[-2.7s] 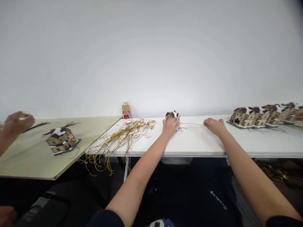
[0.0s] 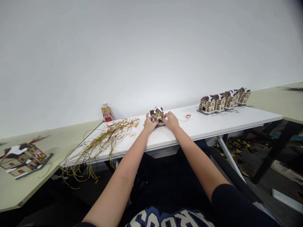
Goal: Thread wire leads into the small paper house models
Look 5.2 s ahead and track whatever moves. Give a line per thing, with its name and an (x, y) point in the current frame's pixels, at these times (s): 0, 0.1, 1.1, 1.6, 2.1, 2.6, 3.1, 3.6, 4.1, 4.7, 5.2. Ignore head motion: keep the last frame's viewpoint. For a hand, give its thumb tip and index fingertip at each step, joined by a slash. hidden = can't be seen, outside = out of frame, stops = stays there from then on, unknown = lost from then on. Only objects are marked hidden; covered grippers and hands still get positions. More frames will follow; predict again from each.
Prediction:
right hand: (164, 118)/(163, 119) (164, 117)/(163, 119) (163, 117)/(162, 118) (161, 118)/(161, 119) (161, 118)/(161, 119) (162, 118)/(161, 119) (162, 119)/(160, 119) (161, 118)/(159, 120) (162, 120)/(159, 121) (163, 124)/(159, 121) (160, 123)/(159, 121)

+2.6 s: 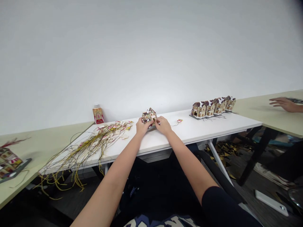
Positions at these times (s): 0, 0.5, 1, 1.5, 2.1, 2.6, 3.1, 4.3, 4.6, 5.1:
right hand: (156, 122)/(155, 123) (156, 122)/(154, 123) (155, 122)/(153, 123) (156, 124)/(152, 125) (156, 128)/(153, 124) (154, 127)/(153, 125) (155, 127)/(153, 125) (152, 125)/(149, 121) (151, 124)/(147, 123) (149, 126)/(148, 128)

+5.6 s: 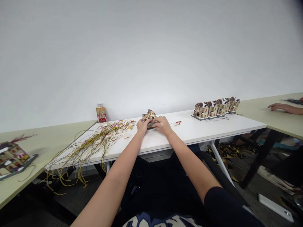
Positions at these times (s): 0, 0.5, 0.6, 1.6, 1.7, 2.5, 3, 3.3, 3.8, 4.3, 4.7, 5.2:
thin wire lead with red-yellow tag: (171, 123) (164, 122) (163, 122) (159, 125) (159, 124) (158, 123) (159, 116) (158, 119) stops
left hand: (151, 118)/(147, 121) (151, 118)/(146, 120) (151, 118)/(146, 121) (147, 116)/(142, 119) (147, 116)/(141, 118) (147, 115)/(140, 115) (147, 116)/(139, 115) (152, 119)/(146, 116) (153, 120)/(147, 118) stops
right hand: (154, 125)/(153, 128) (156, 122)/(157, 124) (156, 123)/(158, 123) (160, 121)/(162, 120) (161, 121)/(162, 120) (159, 124)/(161, 123) (162, 117)/(162, 117) (157, 120)/(158, 120) (156, 123)/(155, 121) (154, 124)/(153, 121) (154, 122)/(154, 120) (155, 122)/(157, 119)

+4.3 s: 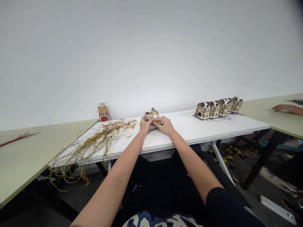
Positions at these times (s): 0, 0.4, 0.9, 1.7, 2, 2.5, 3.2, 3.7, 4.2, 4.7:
right hand: (155, 123)/(154, 121) (156, 122)/(155, 120) (156, 121)/(159, 118) (156, 122)/(157, 117) (157, 121)/(157, 117) (159, 122)/(157, 117) (159, 118)/(161, 117) stops

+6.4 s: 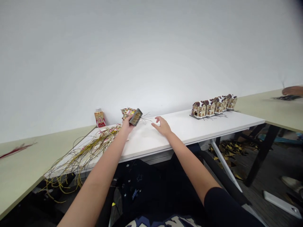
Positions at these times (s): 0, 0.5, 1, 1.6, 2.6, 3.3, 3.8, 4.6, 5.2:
small paper house model: (198, 110) (198, 110) (198, 110) (198, 110) (198, 110) (198, 110) (198, 110) (197, 110) (166, 118)
thin wire lead with red-yellow tag: hidden hidden hidden hidden (150, 117) (157, 117) (157, 120) (160, 120) (163, 121)
right hand: (153, 123)/(155, 119) (153, 124)/(154, 121) (153, 125)/(154, 122) (155, 125)/(155, 122) (155, 123)/(156, 117) (166, 121)/(165, 118) (170, 128)/(169, 122) (195, 110)/(204, 108) (170, 117)/(170, 116)

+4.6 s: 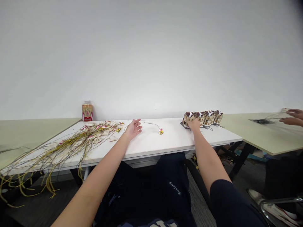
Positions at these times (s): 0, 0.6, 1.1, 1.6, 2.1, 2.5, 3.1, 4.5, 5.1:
small paper house model: (189, 120) (159, 123) (150, 124) (150, 124) (150, 123) (149, 124) (148, 125) (140, 123) (140, 123)
thin wire lead with red-yellow tag: (152, 124) (156, 126) (159, 133) (160, 131) (158, 128) (161, 127) (167, 131) stops
left hand: (134, 119)/(140, 119) (144, 121)/(148, 125) (144, 121)/(148, 123) (141, 117)/(145, 117) (137, 117)/(141, 118) (136, 117)/(141, 118) (144, 126)/(138, 121) (143, 124)/(136, 124) (140, 122)/(136, 124)
right hand: (186, 120)/(195, 119) (163, 123)/(163, 121) (147, 115)/(146, 110) (140, 123)/(138, 119) (140, 124)/(140, 123) (144, 122)/(145, 124) (158, 118)/(155, 120) (150, 125)/(148, 125) (148, 126)/(146, 127)

